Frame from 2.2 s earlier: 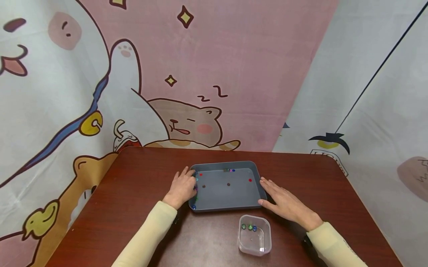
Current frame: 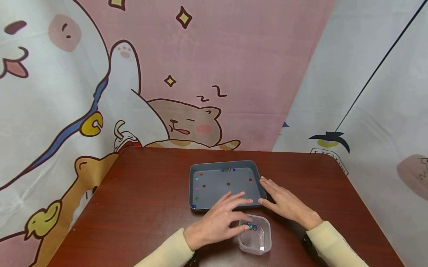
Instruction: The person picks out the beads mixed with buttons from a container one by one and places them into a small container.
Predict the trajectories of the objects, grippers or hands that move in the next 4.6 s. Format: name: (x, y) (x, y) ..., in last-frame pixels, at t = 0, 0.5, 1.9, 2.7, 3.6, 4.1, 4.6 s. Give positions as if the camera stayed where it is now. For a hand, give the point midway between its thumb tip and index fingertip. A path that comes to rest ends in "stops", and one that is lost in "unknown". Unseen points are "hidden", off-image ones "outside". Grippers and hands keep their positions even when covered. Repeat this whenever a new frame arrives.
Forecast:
blue glass bead: (249, 224) (252, 233) (242, 228) stops
left hand: (255, 226) (257, 235) (198, 192) (199, 193) (204, 191) stops

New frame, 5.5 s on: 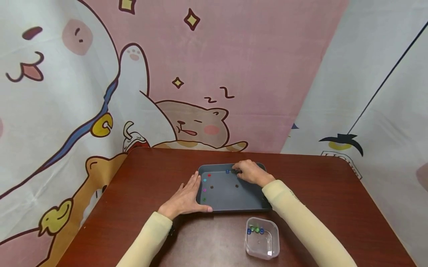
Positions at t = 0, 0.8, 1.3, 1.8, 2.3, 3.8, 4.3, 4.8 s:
green glass bead: hidden (235, 173) (235, 174) (235, 175) (235, 173) (247, 172) (253, 178) (259, 187)
right hand: (239, 172) (238, 176) (238, 176) (238, 176) (239, 174) (251, 174) (256, 180) (262, 189)

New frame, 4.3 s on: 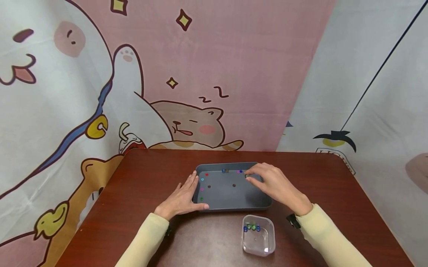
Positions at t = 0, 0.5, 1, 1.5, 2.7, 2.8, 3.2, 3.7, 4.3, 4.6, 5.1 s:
green glass bead: (246, 176) (253, 184) (256, 194) (261, 207) (258, 229) stops
right hand: (251, 178) (257, 187) (261, 196) (264, 209) (264, 228) (264, 222) (259, 186) (239, 167) (228, 164) (228, 165) (229, 170)

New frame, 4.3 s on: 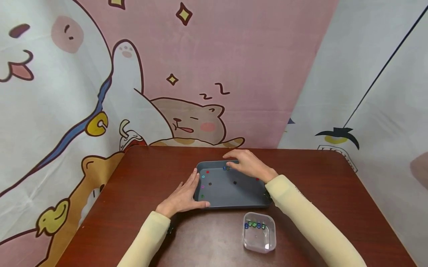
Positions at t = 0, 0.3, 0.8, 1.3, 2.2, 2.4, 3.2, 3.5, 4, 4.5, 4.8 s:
right hand: (229, 162) (229, 163) (230, 168) (231, 169) (233, 171) (233, 171) (233, 173) (233, 172) (233, 171) (232, 165) (235, 164)

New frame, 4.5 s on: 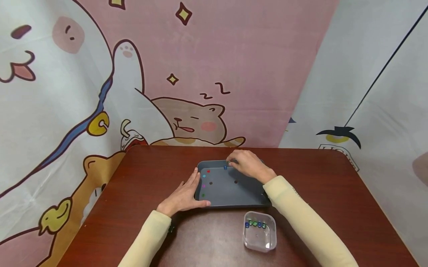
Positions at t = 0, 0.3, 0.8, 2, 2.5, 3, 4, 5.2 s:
green glass bead: (228, 162) (231, 161) (237, 165) (255, 181) (261, 193) (260, 209) (260, 223) (247, 224)
right hand: (232, 164) (235, 164) (241, 168) (261, 184) (266, 197) (265, 213) (264, 226) (240, 174)

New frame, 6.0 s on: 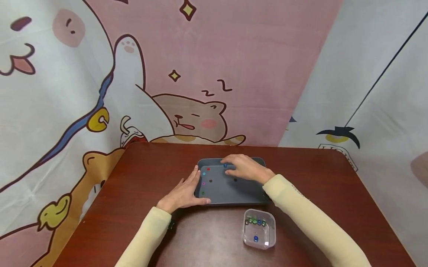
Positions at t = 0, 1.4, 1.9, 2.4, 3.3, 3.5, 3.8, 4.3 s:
blue glass bead: (225, 165) (226, 167) (228, 169) (228, 170) (232, 161) (233, 161) (236, 162) (242, 167)
right hand: (227, 168) (229, 170) (231, 171) (232, 171) (236, 163) (237, 163) (239, 165) (245, 170)

